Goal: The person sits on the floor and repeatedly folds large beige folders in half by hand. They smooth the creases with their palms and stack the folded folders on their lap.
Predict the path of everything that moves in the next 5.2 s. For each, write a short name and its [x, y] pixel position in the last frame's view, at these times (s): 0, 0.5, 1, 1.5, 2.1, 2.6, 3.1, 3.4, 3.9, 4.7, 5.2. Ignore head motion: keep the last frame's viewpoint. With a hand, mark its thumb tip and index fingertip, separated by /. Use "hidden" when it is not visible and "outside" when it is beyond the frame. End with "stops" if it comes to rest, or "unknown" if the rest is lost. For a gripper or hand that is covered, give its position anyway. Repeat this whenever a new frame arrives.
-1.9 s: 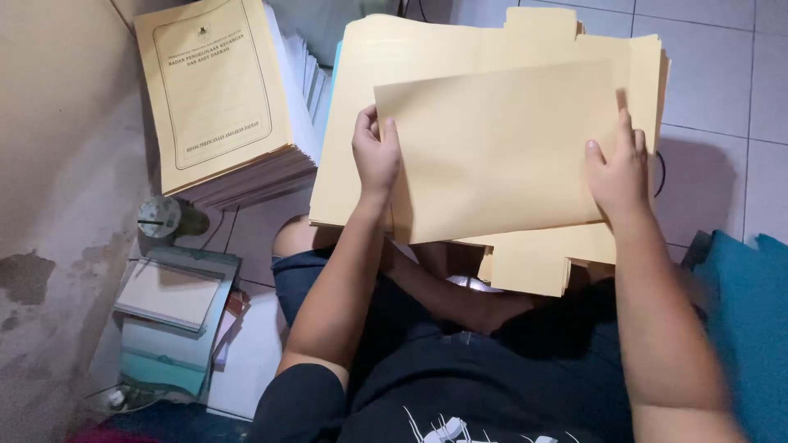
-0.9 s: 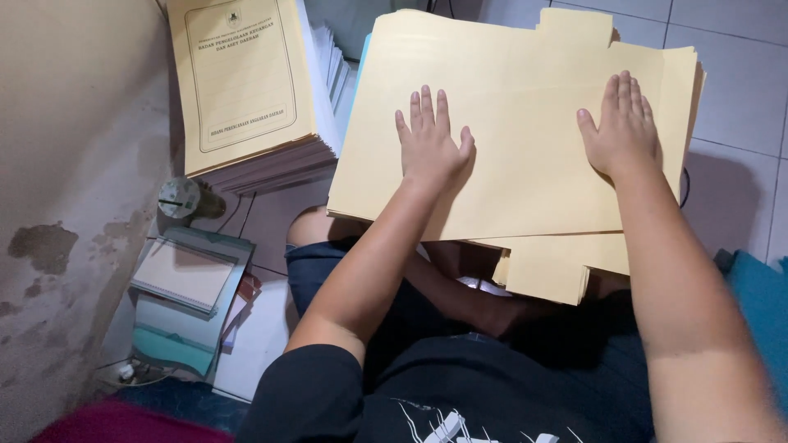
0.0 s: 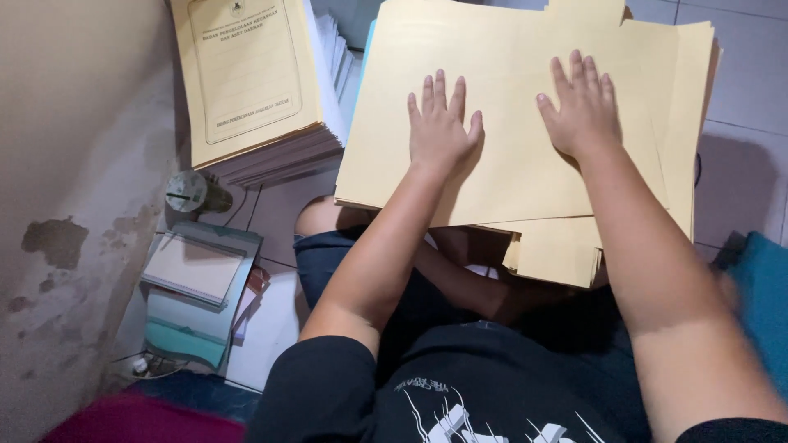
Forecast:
beige paper folder: [536, 145] [538, 147] [534, 142] [534, 146] [540, 143] [544, 143] [558, 136] [496, 107] [242, 55] [239, 75] [239, 72]
left hand: [477, 115]/[461, 77] [486, 130]/[469, 93] [484, 180]/[473, 137] [479, 122]/[450, 88] [480, 118]/[466, 80] [508, 182]/[502, 135] [451, 187]/[462, 190] [396, 186]/[412, 184] [189, 104]/[144, 81] [233, 153]/[192, 118] [239, 153]/[197, 125]
right hand: [542, 95]/[557, 59] [604, 157]/[644, 122] [484, 132]/[482, 97] [599, 140]/[634, 104] [557, 92]/[578, 55] [626, 178]/[658, 143] [758, 215]/[745, 170] [567, 193]/[613, 153] [282, 67]/[258, 13] [319, 137]/[307, 104] [301, 133]/[301, 96]

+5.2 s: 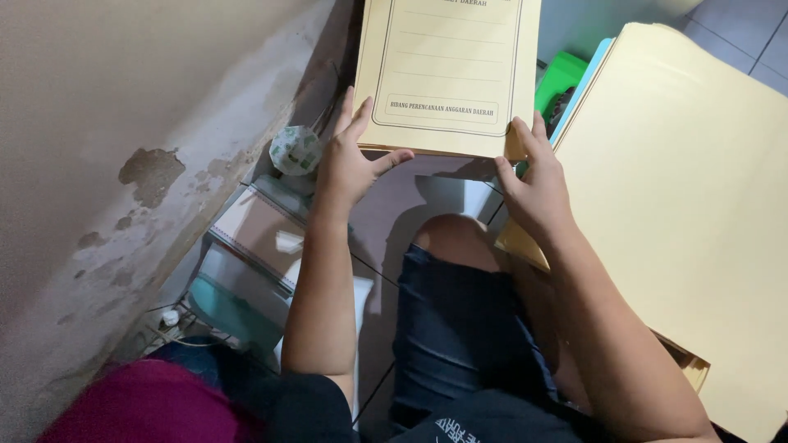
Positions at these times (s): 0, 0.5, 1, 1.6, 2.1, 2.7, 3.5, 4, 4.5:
left hand: [416, 160]/[369, 102] [415, 153]/[367, 107] [606, 272]/[621, 258] [712, 404]/[751, 332] [730, 396]/[745, 334] [722, 365]/[768, 318] [715, 335]/[722, 333] [698, 320]/[722, 332] [686, 320]/[705, 328]
right hand: [497, 162]/[516, 119] [505, 152]/[523, 109] [736, 301]/[734, 274] [728, 440]/[764, 387] [731, 438]/[751, 395] [761, 372]/outside [781, 350]/outside [762, 328]/outside [760, 327]/outside

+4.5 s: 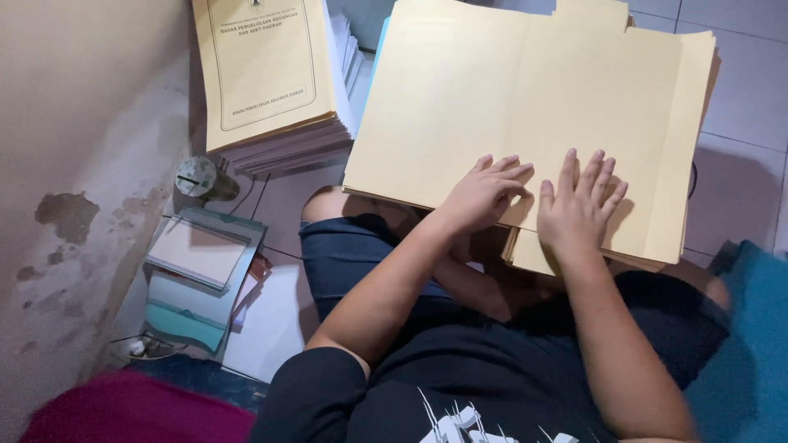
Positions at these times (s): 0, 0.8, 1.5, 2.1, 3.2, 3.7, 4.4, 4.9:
beige paper folder: [529, 126] [525, 129] [517, 124] [496, 129] [482, 134] [519, 143] [424, 118] [407, 125]
left hand: [507, 199]/[523, 201] [541, 234]/[529, 197] [531, 243]/[535, 194] [539, 237]/[529, 201] [469, 236]/[491, 201] [450, 200]/[461, 179] [507, 216]/[528, 191] [549, 195]/[550, 161]
right hand: [546, 180]/[572, 154] [558, 190]/[573, 163] [540, 183]/[560, 156] [605, 210]/[625, 170] [615, 214]/[625, 182] [676, 231]/[681, 198] [577, 202]/[581, 168] [546, 195]/[553, 159]

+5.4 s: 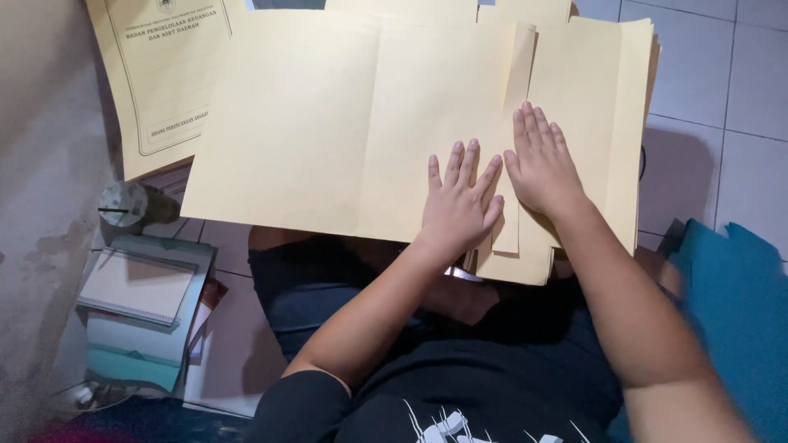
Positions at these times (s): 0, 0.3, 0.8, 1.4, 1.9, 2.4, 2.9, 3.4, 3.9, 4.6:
beige paper folder: [363, 126] [363, 127] [362, 129] [368, 126] [365, 126] [367, 127] [358, 135] [423, 157] [562, 187] [481, 141]
left hand: [501, 200]/[499, 160] [499, 196]/[498, 154] [500, 198]/[498, 158] [501, 195]/[500, 155] [501, 198]/[500, 160] [500, 197]/[494, 160] [490, 249]/[508, 219] [510, 335]/[528, 296] [400, 231]/[404, 217] [391, 114]/[350, 77]
right hand: [506, 151]/[516, 116] [511, 76]/[523, 39] [506, 156]/[517, 116] [508, 124]/[522, 85] [507, 98]/[520, 65] [504, 166]/[519, 130] [544, 199]/[537, 162] [547, 224]/[551, 213] [687, 188]/[682, 149] [574, 133]/[602, 99]

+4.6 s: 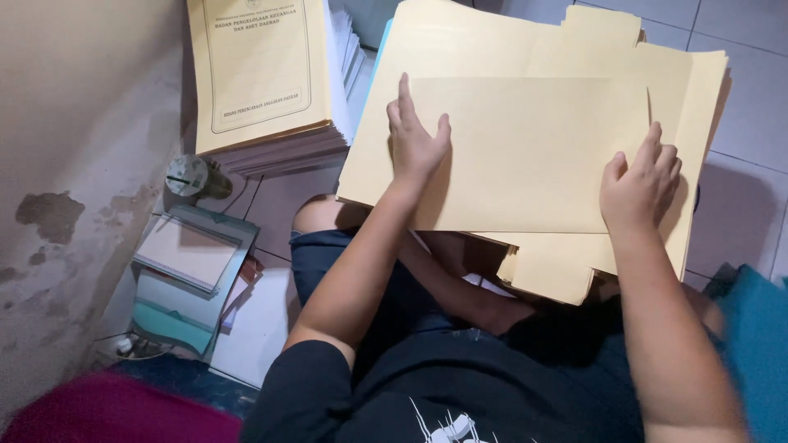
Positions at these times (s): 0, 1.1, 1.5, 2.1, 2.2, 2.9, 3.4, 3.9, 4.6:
left hand: [443, 119]/[409, 81] [479, 127]/[454, 91] [496, 133]/[469, 93] [465, 124]/[440, 89] [473, 125]/[448, 89] [465, 123]/[438, 91] [484, 131]/[475, 95] [465, 188]/[432, 146] [511, 118]/[511, 80]
right hand: [624, 156]/[657, 125] [594, 163]/[625, 133] [562, 141]/[598, 113] [593, 118]/[614, 89] [601, 117]/[625, 90] [594, 134]/[626, 109] [547, 123]/[563, 89] [605, 170]/[632, 133] [542, 105]/[554, 72]

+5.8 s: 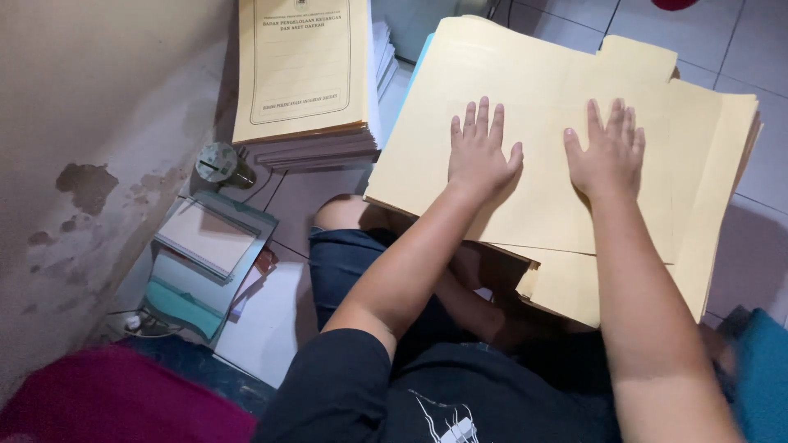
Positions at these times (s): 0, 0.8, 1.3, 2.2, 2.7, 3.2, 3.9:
beige paper folder: [566, 182] [565, 187] [560, 181] [581, 167] [516, 111] [283, 56] [288, 52]
left hand: [518, 144]/[499, 106] [504, 226]/[504, 185] [507, 235]/[485, 178] [458, 211]/[477, 206] [372, 185]/[389, 182] [235, 114]/[237, 98] [272, 131]/[240, 106]
right hand: [567, 130]/[593, 103] [581, 197]/[617, 168] [529, 130]/[543, 97] [756, 270]/[738, 258] [556, 201]/[580, 194] [358, 86]/[364, 43] [363, 99]/[370, 67]

